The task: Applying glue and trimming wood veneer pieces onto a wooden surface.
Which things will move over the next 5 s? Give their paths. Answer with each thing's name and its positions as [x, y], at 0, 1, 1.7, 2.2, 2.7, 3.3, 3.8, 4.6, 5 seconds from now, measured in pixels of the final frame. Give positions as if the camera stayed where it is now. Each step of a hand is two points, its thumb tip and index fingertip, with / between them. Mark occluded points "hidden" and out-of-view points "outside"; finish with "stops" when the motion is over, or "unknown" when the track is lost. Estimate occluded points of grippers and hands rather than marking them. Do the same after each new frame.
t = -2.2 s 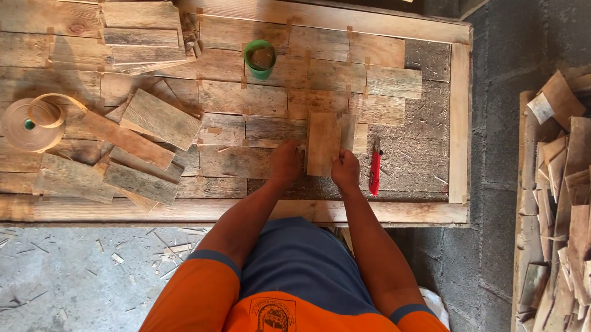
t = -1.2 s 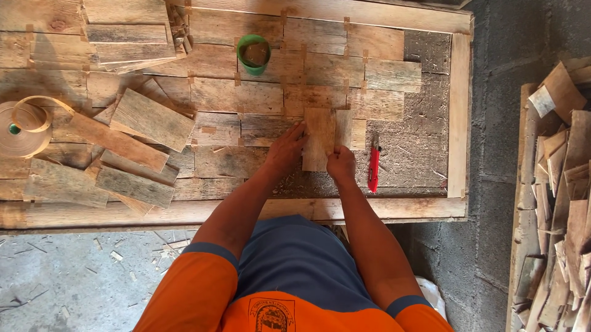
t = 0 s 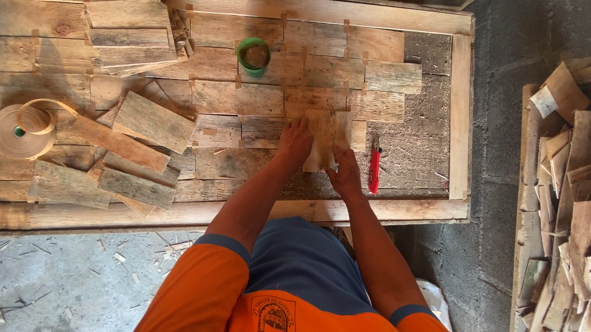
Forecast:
left hand: [303, 141]/[302, 141] [304, 120]/[315, 104] [304, 121]/[316, 103] [301, 118]/[311, 102] [305, 114]/[311, 103] [307, 115]/[315, 103] [307, 118]/[315, 104] [306, 126]/[303, 121] [306, 125]/[301, 109]

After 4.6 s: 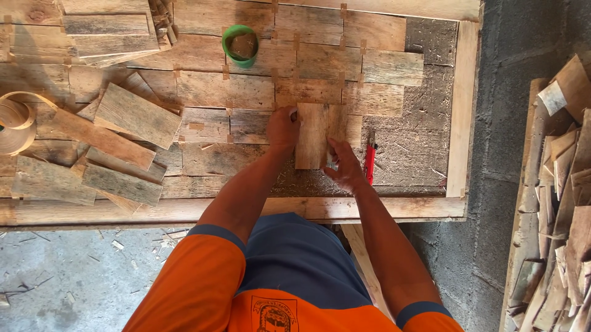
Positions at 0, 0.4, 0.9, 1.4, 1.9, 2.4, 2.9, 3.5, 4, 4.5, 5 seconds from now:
left hand: [301, 120]/[297, 115] [300, 120]/[295, 102] [298, 114]/[300, 95] [297, 109]/[300, 96] [298, 113]/[299, 97] [295, 117]/[282, 108] [305, 127]/[306, 122] [306, 119]/[315, 107] [317, 143]/[312, 119] [304, 135]/[304, 129] [304, 139]/[317, 126]

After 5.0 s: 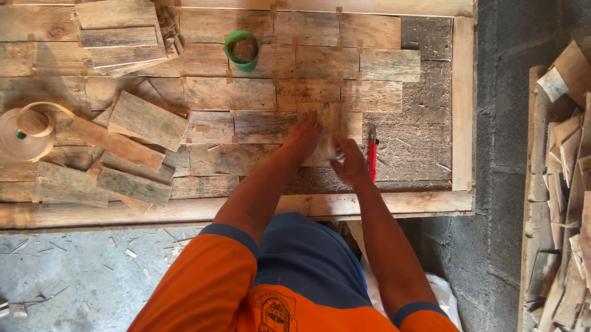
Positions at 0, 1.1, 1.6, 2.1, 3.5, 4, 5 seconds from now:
red utility knife: [373, 156] [336, 123] [334, 121] [333, 121] [331, 124] [331, 136] [332, 163]
left hand: [306, 138]/[319, 124] [311, 141]/[315, 134] [310, 151]/[317, 131] [311, 151]/[319, 127] [313, 153]/[317, 133] [313, 151]/[320, 132] [317, 152]/[318, 137]
right hand: [324, 167]/[330, 136] [335, 132]/[339, 109] [335, 131]/[340, 110] [335, 132]/[339, 111] [334, 138]/[336, 115] [334, 152]/[336, 128] [334, 181]/[336, 155]

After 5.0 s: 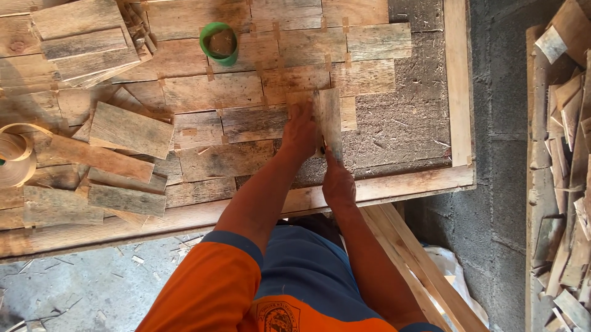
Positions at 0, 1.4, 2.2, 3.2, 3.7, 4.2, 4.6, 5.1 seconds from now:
red utility knife: [326, 155] [325, 115] [323, 115] [331, 173] [330, 159] [327, 160] [326, 164] [326, 176]
left hand: [310, 145]/[308, 129] [305, 148]/[314, 110] [304, 145]/[312, 108] [310, 151]/[313, 112] [308, 151]/[321, 118] [314, 146]/[323, 116] [318, 150]/[321, 116] [319, 159]/[322, 117]
right hand: [330, 173]/[329, 146] [325, 126]/[331, 103] [330, 127]/[327, 104] [337, 190]/[334, 166] [333, 173]/[333, 150] [329, 173]/[330, 149] [329, 181]/[330, 155] [329, 195]/[331, 167]

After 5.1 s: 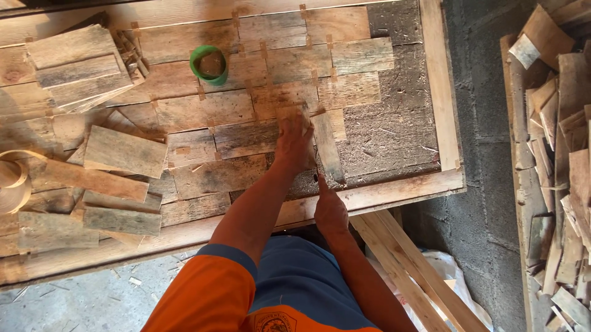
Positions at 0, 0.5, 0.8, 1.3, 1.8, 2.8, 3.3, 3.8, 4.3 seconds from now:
red utility knife: [319, 183] [322, 167] [319, 168] [318, 170] [319, 178] [359, 153] [385, 143] stops
narrow veneer strip: [328, 147] [328, 147] [328, 147] [328, 147] [328, 147] [328, 144] [351, 133] stops
left hand: [311, 166]/[312, 125] [304, 157]/[312, 126] [311, 143]/[311, 123] [311, 158]/[312, 122] [311, 163]/[312, 124] [301, 154]/[301, 122] [311, 143]/[285, 111] [304, 136]/[280, 108] [297, 140]/[272, 106]
right hand: [323, 202]/[323, 174] [325, 178]/[325, 157] [322, 180]/[322, 159] [322, 184]/[322, 163] [324, 195]/[323, 172] [330, 168]/[345, 161] [361, 150]/[367, 154] [355, 151]/[367, 151] [355, 153]/[369, 151]

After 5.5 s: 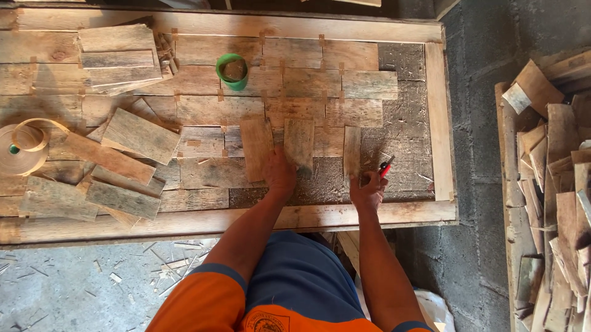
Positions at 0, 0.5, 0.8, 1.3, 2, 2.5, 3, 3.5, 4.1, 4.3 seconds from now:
red utility knife: [384, 171] [385, 169] [366, 159] [315, 149] [313, 145] [313, 146] [314, 149] [313, 155] [362, 165] [375, 164]
gray-streaked veneer piece: [298, 148] [302, 158] stops
left hand: [295, 166]/[281, 150] [287, 171]/[286, 165] [295, 167]/[294, 160] [302, 160]/[309, 139] stops
right hand: [352, 176]/[367, 174] [355, 178]/[369, 172] [360, 173]/[361, 169] [316, 165]/[321, 140] [316, 160]/[319, 136] [317, 159]/[318, 137] [317, 162]/[318, 141] [318, 171]/[318, 146] [349, 182]/[351, 164] [340, 177]/[365, 166]

